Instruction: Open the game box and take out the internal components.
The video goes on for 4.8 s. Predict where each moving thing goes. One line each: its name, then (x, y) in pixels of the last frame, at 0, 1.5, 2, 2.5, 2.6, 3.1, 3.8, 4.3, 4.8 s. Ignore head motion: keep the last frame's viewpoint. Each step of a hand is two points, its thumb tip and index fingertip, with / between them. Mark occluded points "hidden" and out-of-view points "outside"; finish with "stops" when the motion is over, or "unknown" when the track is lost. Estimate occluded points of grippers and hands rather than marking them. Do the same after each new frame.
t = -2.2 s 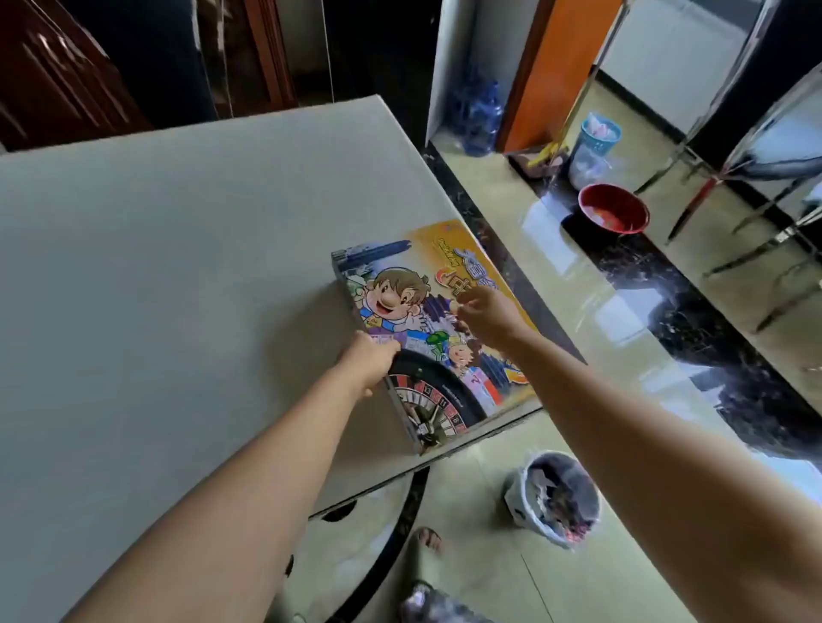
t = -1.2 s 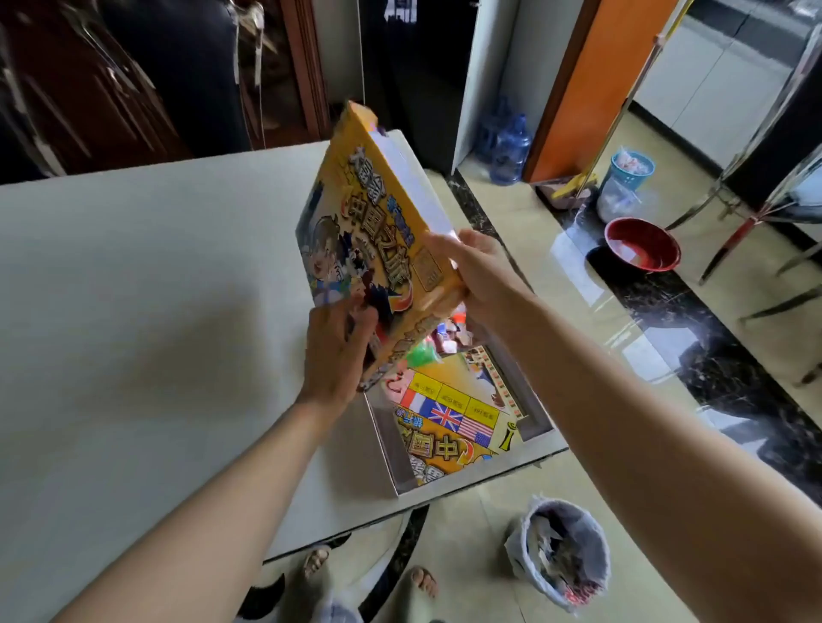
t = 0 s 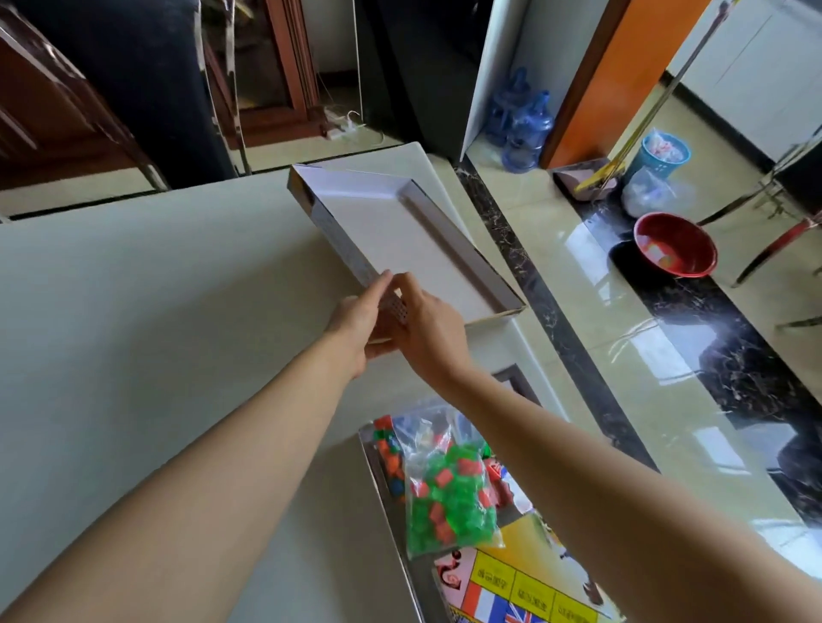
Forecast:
yellow cardboard game box lid: (405, 244) (404, 276) stops
bag of green and red pieces: (450, 495) (412, 493) (335, 540) (353, 600) (353, 610) stops
bag of multicolored pieces: (389, 456) hidden (409, 450) (383, 426) (350, 420) (297, 418) (300, 431) stops
folded yellow game board with flags: (520, 588) (520, 588) (520, 588) (520, 588) (520, 588) (520, 588) (524, 605) (528, 592) (539, 570)
left hand: (396, 272)/(402, 301) (436, 526)/(395, 420) (347, 516)/(305, 534) (369, 564)/(324, 580) (359, 545)/(306, 572) (328, 473)/(317, 420) outside/(450, 540) outside outside/(479, 597)
right hand: (386, 310)/(392, 288) (393, 431)/(404, 455) (405, 497)/(429, 423) (413, 392)/(405, 405) (384, 380)/(374, 394) (323, 410)/(322, 374) (523, 539)/(552, 521) outside/(591, 533) (597, 598)/(611, 560)

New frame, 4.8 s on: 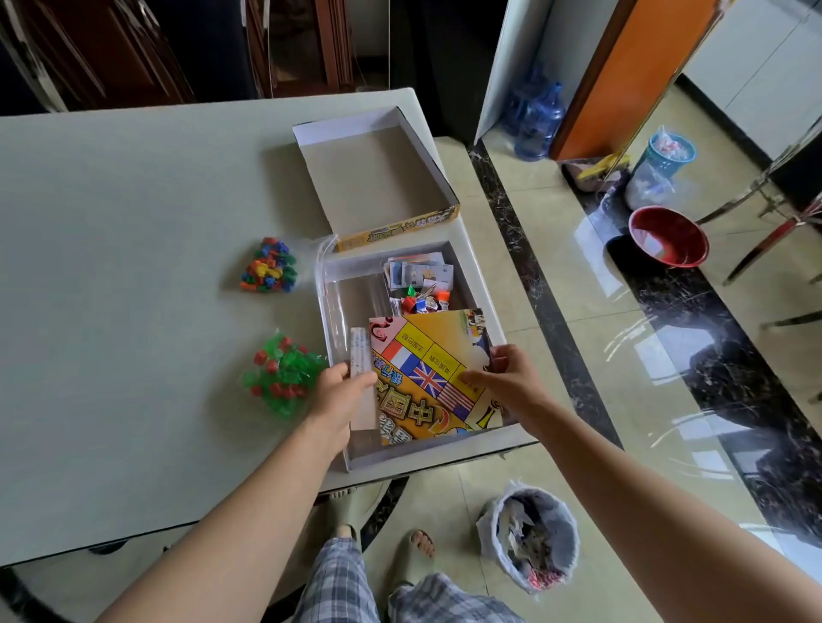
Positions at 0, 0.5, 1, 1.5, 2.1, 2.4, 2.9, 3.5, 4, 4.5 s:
folded yellow game board with flags: (433, 376) (310, 347) (200, 419) (180, 437) (167, 427) (175, 427) stops
white instruction sheet: (362, 379) (194, 404) (75, 454) (59, 469) (62, 444) stops
small white die: hidden hidden (431, 404) (431, 404) (431, 404) (421, 397) (402, 384) (378, 368) (205, 333) hidden
gold coin: hidden hidden (449, 404) (449, 404) (449, 404) (449, 404) (432, 371) (411, 330) (248, 325) hidden
left hand: (375, 379)/(375, 368) (164, 410)/(164, 420) (49, 505)/(45, 494) (66, 517)/outside (75, 499)/(78, 478) (192, 419)/(201, 404) (433, 392)/(450, 382) (393, 370)/(383, 366) (214, 333)/(213, 328) (248, 324)/(251, 311)
right hand: (461, 373)/(481, 359) (358, 341)/(362, 332) (241, 401)/(251, 392) (189, 471)/(210, 406) (188, 436)/(207, 403) (360, 380)/(361, 385) (451, 392)/(459, 387) (408, 336)/(416, 329) (249, 324)/(251, 317) (283, 297)/(280, 294)

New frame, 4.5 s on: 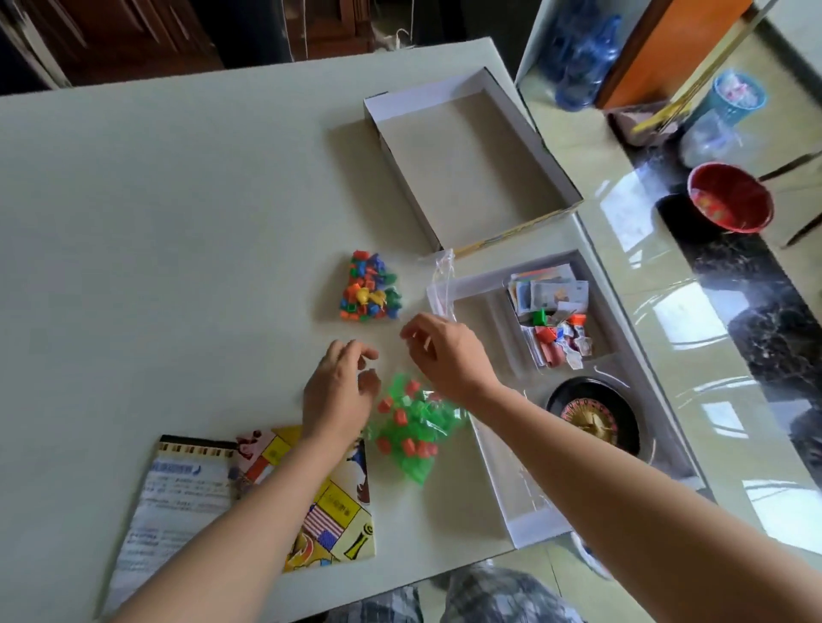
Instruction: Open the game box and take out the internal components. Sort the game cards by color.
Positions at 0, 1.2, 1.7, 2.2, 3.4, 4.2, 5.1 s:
black roulette wheel: (592, 420) (593, 431) (594, 430) (612, 402) (245, 371) stops
left hand: (369, 373)/(371, 357) (563, 442)/(550, 419) (560, 448)/(552, 418) (563, 401)/(566, 375) (214, 390)/(217, 397) (505, 349)/(521, 333) (585, 349)/(554, 318)
right hand: (412, 342)/(405, 337) (630, 432)/(639, 419) (639, 416)/(650, 407) (665, 405)/(662, 426) (318, 374)/(315, 354) (560, 348)/(589, 326) (606, 324)/(602, 315)

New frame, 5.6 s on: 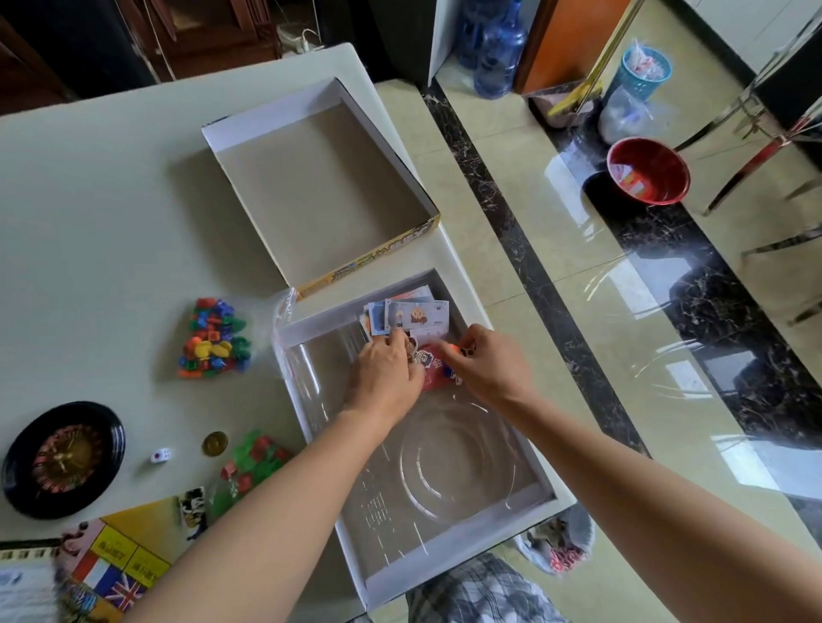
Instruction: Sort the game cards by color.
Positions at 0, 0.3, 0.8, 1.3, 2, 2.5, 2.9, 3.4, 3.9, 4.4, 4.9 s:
character token with green base: hidden hidden hidden hidden (153, 412) (121, 342) (132, 356) (129, 360) stops
character token with red base: (421, 358) (425, 358) (432, 352) (426, 353) (130, 391) (146, 390) (157, 389) (169, 388) (161, 390) (152, 393) (152, 393)
character token with blue base: (445, 372) (450, 373) (466, 343) (455, 336) (204, 370) (143, 363) (129, 408) stops
character token with orange base: (455, 364) (461, 372) (482, 353) (473, 347) (224, 376) (161, 365) (171, 397) (197, 416) stops
stack of red game cards: (439, 369) (439, 369) (439, 369) (439, 369) (439, 369) (439, 369) (439, 369) (439, 369) (439, 369) (439, 369) (420, 374)
left hand: (415, 353)/(404, 331) (424, 356)/(407, 326) (427, 350)/(420, 353) (428, 354)/(417, 336) (158, 385)/(151, 399) (115, 346)/(102, 344) (110, 361)/(117, 347) (153, 385)/(169, 368) (180, 382)/(193, 371) (404, 377)/(392, 361) (431, 380)/(385, 350)
right hand: (435, 340)/(465, 356) (448, 373)/(470, 368) (465, 348)/(475, 360) (452, 340)/(461, 349) (194, 373)/(219, 387) (130, 363)/(154, 375) (145, 401)/(157, 389) (180, 422)/(188, 396) (280, 372)/(273, 363) (441, 369)/(424, 356) (429, 373)/(415, 345)

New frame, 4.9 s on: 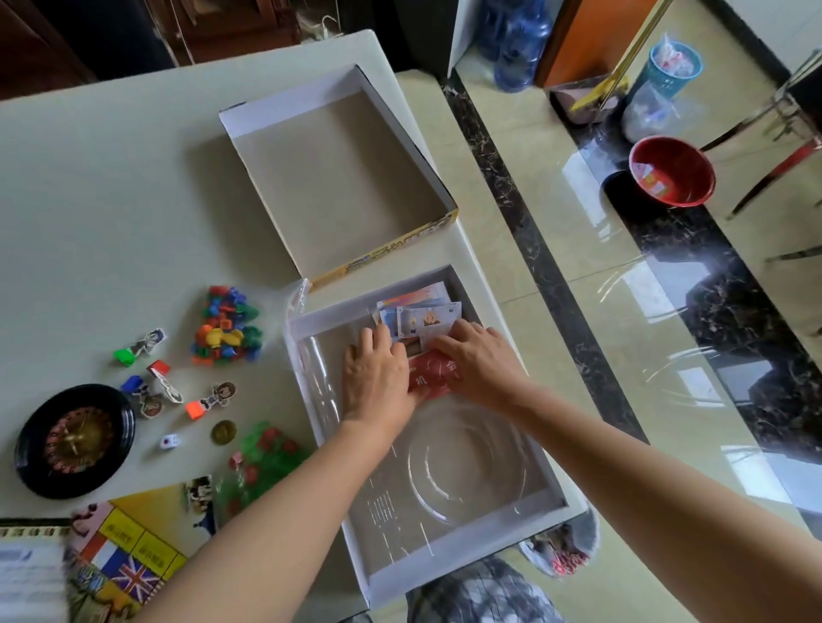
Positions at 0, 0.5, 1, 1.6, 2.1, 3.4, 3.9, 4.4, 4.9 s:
stack of red game cards: (432, 371) (424, 371) (495, 314) (459, 334) (347, 364) outside outside stops
left hand: (443, 378)/(397, 346) (438, 382)/(402, 355) (438, 350)/(410, 353) (434, 338)/(439, 334) (329, 336)/(320, 338) outside (147, 406)/(165, 400) (396, 337)/(394, 287) (418, 330)/(398, 304)
right hand: (441, 371)/(428, 342) (416, 383)/(424, 344) (488, 324)/(494, 315) (458, 336)/(451, 325) (334, 371)/(331, 360) (11, 474)/(17, 455) (237, 392)/(211, 388) (422, 351)/(423, 348) (427, 345)/(425, 333)

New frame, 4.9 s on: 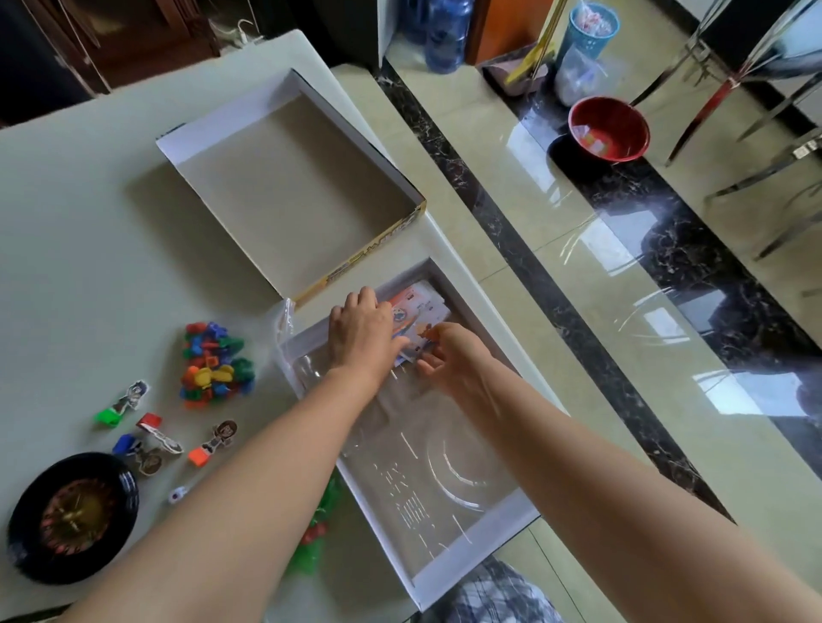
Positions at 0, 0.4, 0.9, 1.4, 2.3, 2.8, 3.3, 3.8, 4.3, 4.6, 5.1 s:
stack of play money: (416, 317) (410, 319) (411, 312) (415, 308) (413, 308) (415, 308) (414, 310) (417, 312) (272, 352) (63, 478) outside
left hand: (411, 328)/(386, 307) (385, 315)/(375, 303) (386, 315)/(375, 313) (384, 314)/(377, 313) (398, 322)/(377, 308) (393, 316)/(378, 312) (386, 315)/(376, 310) (412, 337)/(389, 306) (267, 355)/(282, 357) (36, 492)/(58, 490) outside
right hand: (424, 342)/(420, 331) (425, 341)/(419, 331) (404, 324)/(404, 320) (428, 340)/(418, 330) (412, 310)/(402, 313) (420, 335)/(421, 331) (431, 318)/(415, 327) (422, 313)/(414, 307) (274, 354)/(268, 356) (70, 496)/(61, 483) outside

